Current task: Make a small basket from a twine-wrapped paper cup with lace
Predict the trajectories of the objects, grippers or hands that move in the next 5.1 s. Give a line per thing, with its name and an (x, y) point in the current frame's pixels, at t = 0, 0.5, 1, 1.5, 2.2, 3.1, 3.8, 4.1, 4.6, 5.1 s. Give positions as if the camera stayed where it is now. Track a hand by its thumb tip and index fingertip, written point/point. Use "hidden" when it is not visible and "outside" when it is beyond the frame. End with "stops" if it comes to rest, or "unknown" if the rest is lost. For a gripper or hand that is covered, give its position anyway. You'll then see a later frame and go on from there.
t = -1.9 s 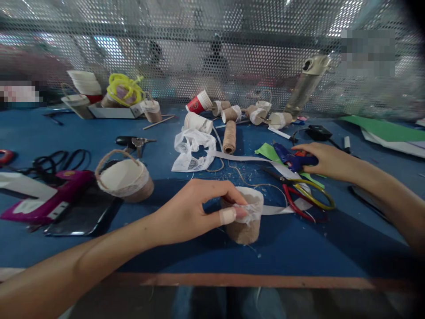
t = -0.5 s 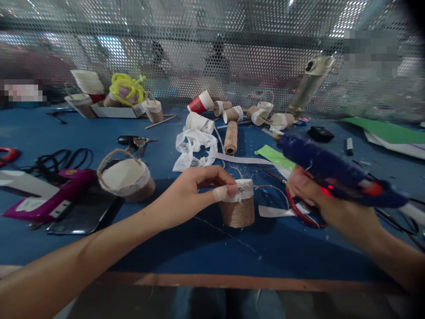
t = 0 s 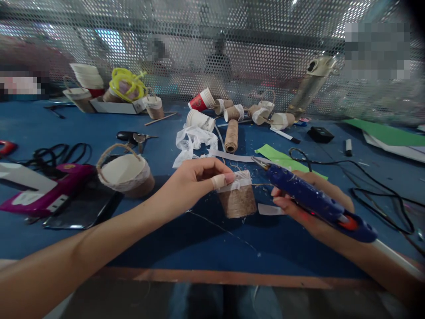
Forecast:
twine-wrapped paper cup with lace trim: (237, 195) (240, 200) (242, 203) (242, 200) (238, 190) (239, 196) stops
blue hot glue gun with orange trigger: (313, 201) (287, 196) (283, 197) (297, 197) (309, 205) (311, 213) (321, 213) (308, 214) (307, 214) (315, 215)
left hand: (236, 177)/(233, 184) (239, 181)/(236, 186) (239, 185)/(239, 189) (240, 182)/(237, 188) (235, 176)/(233, 182) (237, 180)/(235, 186) stops
right hand: (274, 200)/(285, 200) (247, 201)/(255, 188) (251, 196)/(257, 193) (260, 196)/(272, 196) (283, 202)/(297, 207) (282, 208)/(304, 213) (286, 209)/(297, 213) stops

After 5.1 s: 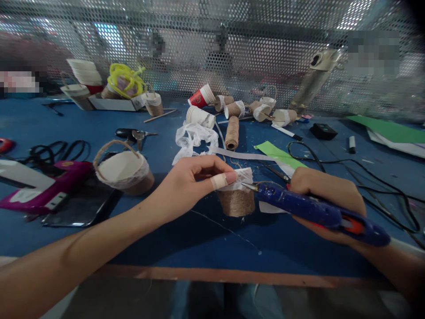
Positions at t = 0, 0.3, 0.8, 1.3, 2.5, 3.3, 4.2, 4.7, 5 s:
twine-wrapped paper cup with lace trim: (236, 193) (236, 194) (235, 194) (237, 195) (237, 196) (236, 198) (242, 200) (245, 197) (246, 195)
blue hot glue gun with orange trigger: (317, 213) (319, 214) (318, 215) (315, 220) (318, 222) (329, 211) (325, 202) (316, 201) (311, 201)
left hand: (236, 177)/(232, 184) (236, 178)/(233, 185) (235, 179)/(234, 185) (237, 185)/(236, 186) (236, 184)/(237, 185) (238, 187)/(238, 189) (243, 207)/(246, 189) (245, 204)/(251, 174) (248, 203)/(254, 170)
right hand: (287, 208)/(297, 210) (288, 205)/(298, 210) (288, 205)/(297, 208) (290, 197)/(296, 210) (294, 193)/(301, 209) (293, 202)/(305, 207) (290, 198)/(300, 204) unknown

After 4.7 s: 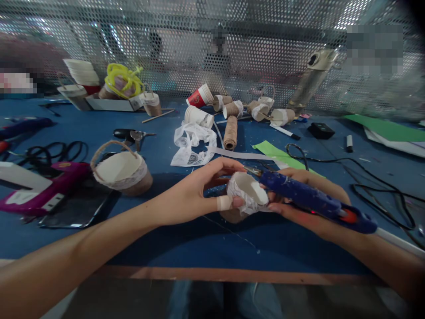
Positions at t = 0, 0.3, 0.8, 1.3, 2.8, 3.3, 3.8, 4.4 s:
twine-wrapped paper cup with lace trim: (243, 197) (244, 195) (246, 190) (245, 189) (244, 181) (243, 178) (244, 174) (241, 169)
blue hot glue gun with orange trigger: (313, 200) (308, 199) (324, 204) (345, 205) (350, 225) (348, 221) (353, 220) (354, 213)
left hand: (243, 203)/(249, 173) (246, 202)/(252, 170) (246, 220)/(249, 173) (244, 222)/(256, 166) (241, 209)/(248, 161) (240, 207)/(245, 158) (240, 205)/(245, 155) (236, 194)/(239, 148)

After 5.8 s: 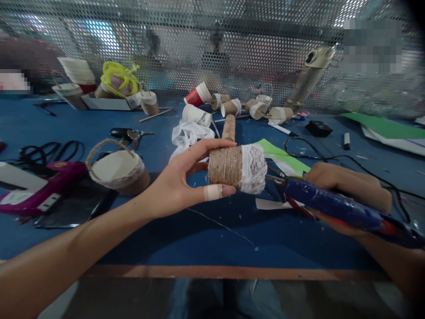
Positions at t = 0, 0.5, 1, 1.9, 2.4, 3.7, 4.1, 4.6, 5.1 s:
twine-wrapped paper cup with lace trim: (237, 169) (239, 169) (239, 172) (252, 206) (258, 199) (243, 195) stops
blue hot glue gun with orange trigger: (345, 210) (347, 211) (345, 213) (334, 193) (317, 178) (316, 216) (317, 217) (317, 218) (321, 218)
left hand: (234, 194)/(238, 150) (236, 195)/(236, 151) (237, 197)/(238, 153) (244, 214)/(257, 182) (251, 234)/(255, 179) (232, 219)/(244, 172) (229, 220)/(243, 175) stops
right hand: (304, 200)/(313, 205) (298, 204)/(310, 207) (301, 204)/(309, 208) (281, 198)/(298, 195) (279, 184)/(291, 188) (306, 186)/(311, 202) (307, 188)/(314, 204) (306, 189)/(316, 206) (306, 188)/(310, 204)

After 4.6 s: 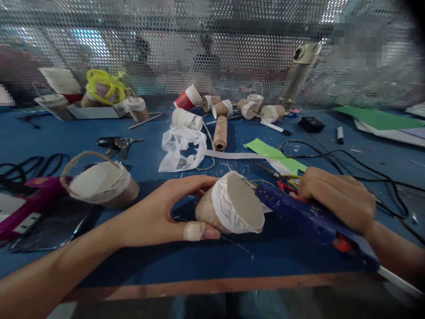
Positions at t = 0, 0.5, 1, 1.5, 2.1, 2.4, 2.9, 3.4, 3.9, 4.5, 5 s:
twine-wrapped paper cup with lace trim: (230, 204) (230, 205) (230, 206) (230, 207) (230, 210) (231, 211) (230, 210) (231, 208) (230, 206) (229, 209) (229, 213)
blue hot glue gun with orange trigger: (312, 223) (316, 223) (317, 225) (319, 225) (320, 226) (317, 227) (319, 227) (313, 224) (311, 222) (325, 216) (321, 230)
left hand: (219, 235)/(231, 185) (218, 233)/(232, 183) (218, 236)/(229, 185) (218, 237)/(228, 187) (218, 239)/(230, 190) (218, 244)/(232, 191) (216, 239)/(229, 188) (216, 239)/(232, 186) (218, 239)/(230, 188) (219, 239)/(227, 187) (215, 239)/(228, 190)
right hand: (299, 192)/(310, 209) (299, 192)/(304, 208) (299, 193)/(304, 208) (299, 193)/(304, 209) (299, 197)/(304, 209) (300, 198)/(301, 208) (303, 196)/(305, 209) (302, 197)/(306, 209) (298, 195)/(303, 207) (300, 191)/(305, 205) (299, 200)/(303, 215)

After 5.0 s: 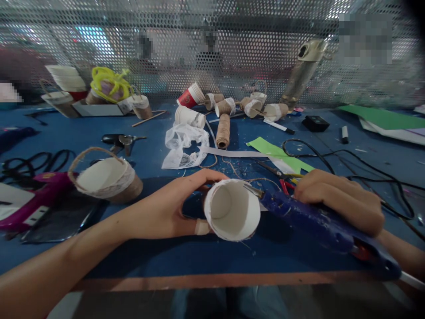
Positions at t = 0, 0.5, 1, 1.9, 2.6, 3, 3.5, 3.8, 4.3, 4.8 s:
twine-wrapped paper cup with lace trim: (231, 209) (232, 215) (234, 213) (237, 218) (235, 216) (235, 215) (233, 219) stops
blue hot glue gun with orange trigger: (324, 227) (321, 244) (315, 233) (309, 233) (308, 229) (309, 229) (304, 157) (290, 155) (289, 158) (286, 157)
left hand: (217, 235)/(231, 187) (218, 230)/(238, 189) (219, 236)/(232, 190) (219, 245)/(239, 197) (218, 245)/(236, 194) (217, 243)/(235, 195) (216, 249)/(233, 197) stops
right hand: (302, 198)/(305, 213) (298, 208)/(302, 221) (292, 199)/(302, 214) (288, 203)/(299, 217) (288, 202)/(297, 214) (290, 203)/(299, 215) (298, 161)/(297, 159) (291, 154)/(288, 152) (298, 154)/(280, 151) (298, 156)/(277, 144)

